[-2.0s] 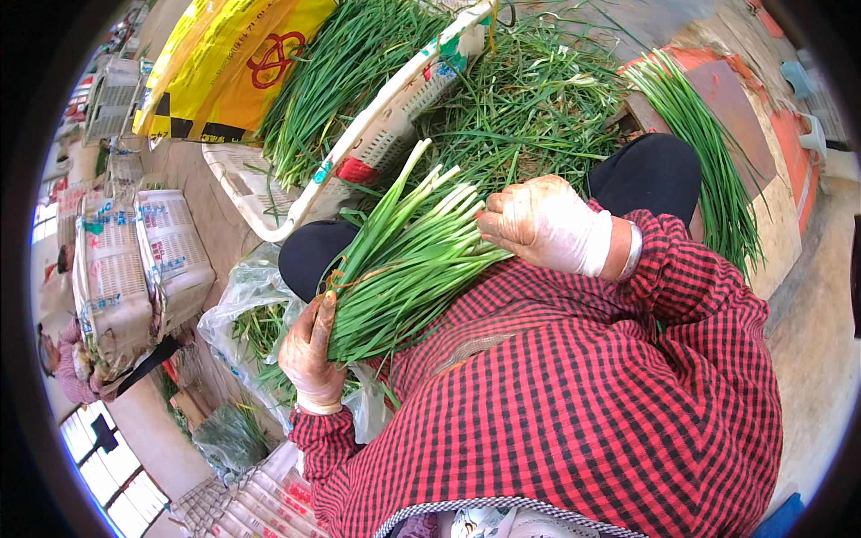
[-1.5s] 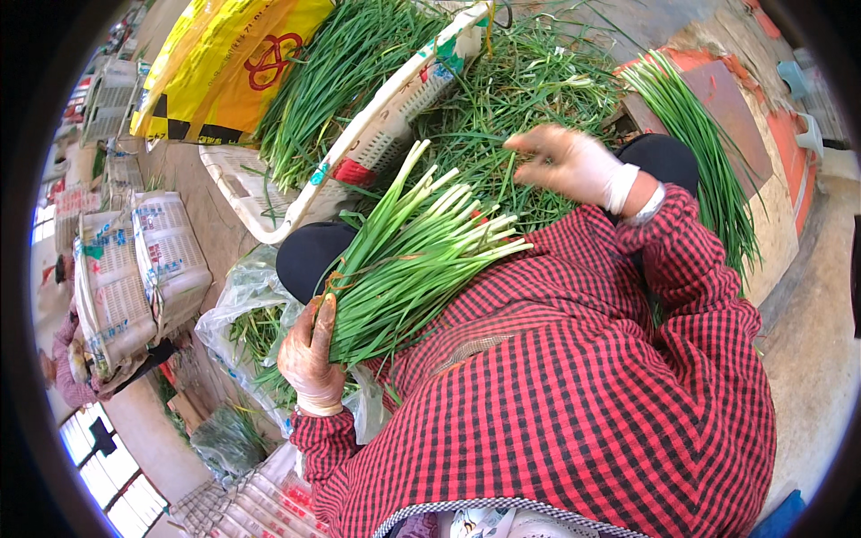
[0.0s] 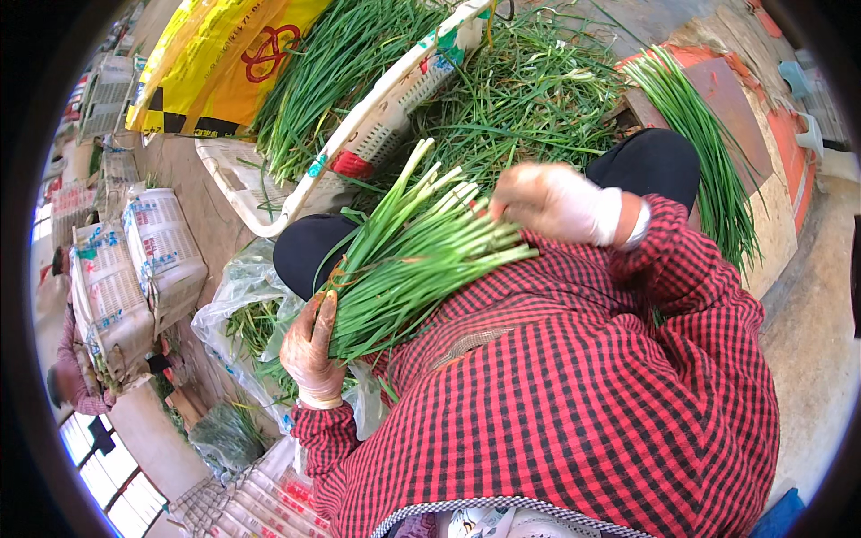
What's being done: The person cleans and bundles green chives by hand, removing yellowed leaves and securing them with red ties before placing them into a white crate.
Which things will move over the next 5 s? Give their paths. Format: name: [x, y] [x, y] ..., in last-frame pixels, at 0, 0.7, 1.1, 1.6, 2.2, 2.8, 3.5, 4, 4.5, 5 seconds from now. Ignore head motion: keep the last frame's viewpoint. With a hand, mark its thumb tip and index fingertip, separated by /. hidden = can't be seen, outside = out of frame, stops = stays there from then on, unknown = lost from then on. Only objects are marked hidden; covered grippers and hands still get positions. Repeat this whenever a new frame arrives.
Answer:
bunch of green chives: [408, 264] [398, 256] [403, 257] [351, 161] [567, 75] [587, 90] [561, 98] [460, 183] [444, 208] [459, 193]
left hand: [341, 326]/[333, 294] [349, 335]/[344, 294] [354, 334]/[337, 296] [295, 273]/[260, 234] [544, 226]/[540, 158] [495, 96]/[487, 76] [430, 155]/[457, 91] [287, 152]/[351, 57] [299, 159]/[360, 78] [333, 112]/[368, 72]
right hand: [513, 216]/[502, 215] [466, 221]/[479, 214] [523, 155]/[525, 160] [460, 279]/[439, 233] [574, 112]/[538, 78] [612, 168]/[561, 114] [595, 207]/[554, 147] [518, 290]/[500, 236] [511, 292]/[484, 211] [442, 168]/[426, 121]

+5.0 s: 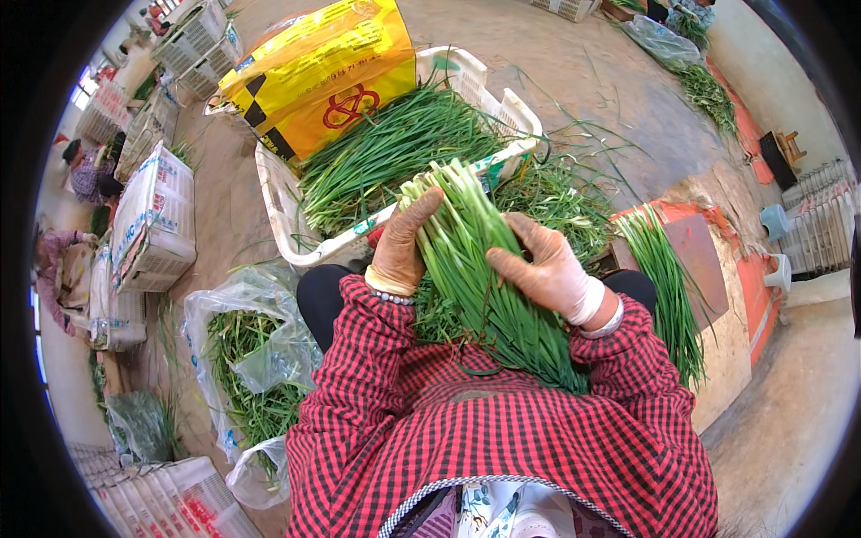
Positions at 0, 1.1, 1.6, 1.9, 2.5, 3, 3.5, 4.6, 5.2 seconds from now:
bunch of green chives: [491, 280] [499, 289] [500, 289] [501, 289] [502, 289] [501, 292] [467, 246] [378, 167] [372, 167]
left hand: [435, 193]/[456, 175] [444, 209]/[463, 168] [449, 208]/[460, 164] [451, 207]/[465, 166] [451, 207]/[465, 175] [454, 199]/[465, 179] [397, 133]/[400, 119] [230, 130]/[246, 122] [213, 147]/[228, 137]
right hand: [489, 258]/[483, 225] [473, 232]/[475, 208] [478, 209]/[478, 209] [477, 211]/[468, 203] [473, 210]/[476, 204] [472, 230]/[469, 216] [478, 212]/[477, 207] [429, 228]/[443, 227] [553, 263]/[551, 255]

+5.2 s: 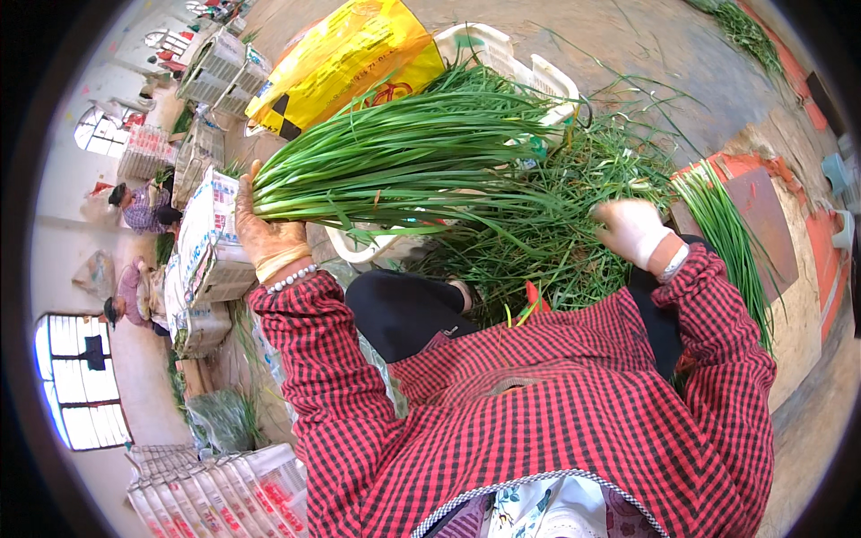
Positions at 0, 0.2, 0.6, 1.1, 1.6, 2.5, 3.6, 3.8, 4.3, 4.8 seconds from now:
bunch of green chives: [401, 161] [422, 156] [430, 169] [440, 144] [425, 162] [438, 173] [445, 185] [448, 190] [419, 222] [414, 227]
left hand: [244, 176]/[257, 163] [273, 155]/[286, 143] [287, 148]/[299, 137] [310, 131]/[320, 120] [269, 214]/[284, 202] [287, 225]/[297, 213] [298, 221]/[306, 205] [304, 220]/[314, 204] [273, 261]/[279, 245] [271, 290]/[277, 278]
right hand: [604, 235]/[602, 225] [468, 212]/[435, 195] [561, 249]/[558, 241] [441, 198]/[461, 194] [603, 210]/[610, 211] [594, 220]/[591, 226] [495, 234]/[504, 235] [477, 231]/[490, 234] [588, 257]/[590, 255] [517, 224]/[516, 205]

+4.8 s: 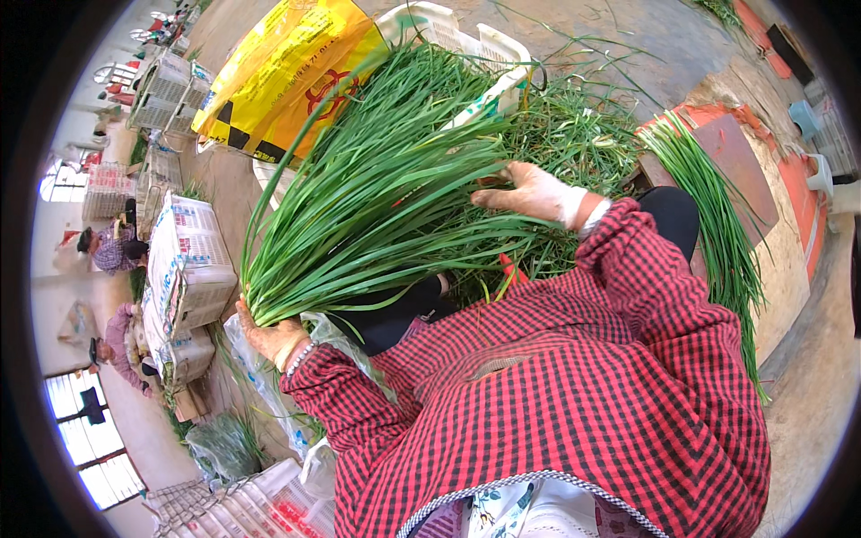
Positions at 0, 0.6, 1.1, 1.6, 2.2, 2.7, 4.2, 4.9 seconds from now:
bunch of green chives: [377, 215] [383, 235] [377, 246] [382, 265] [396, 232] [383, 242] [425, 256] [443, 259]
left hand: [240, 305]/[245, 291] [235, 312]/[235, 291] [241, 295]/[237, 277] [273, 269]/[263, 256] [250, 237]/[247, 226] [299, 206]/[299, 196] [360, 198]/[357, 185] [394, 208]/[387, 179]
right hand: [484, 195]/[480, 176] [537, 172]/[534, 159] [445, 263]/[441, 248] [527, 269]/[530, 262] [551, 241]/[546, 232] [428, 229]/[403, 184] [416, 205]/[410, 196] [424, 189]/[418, 193]

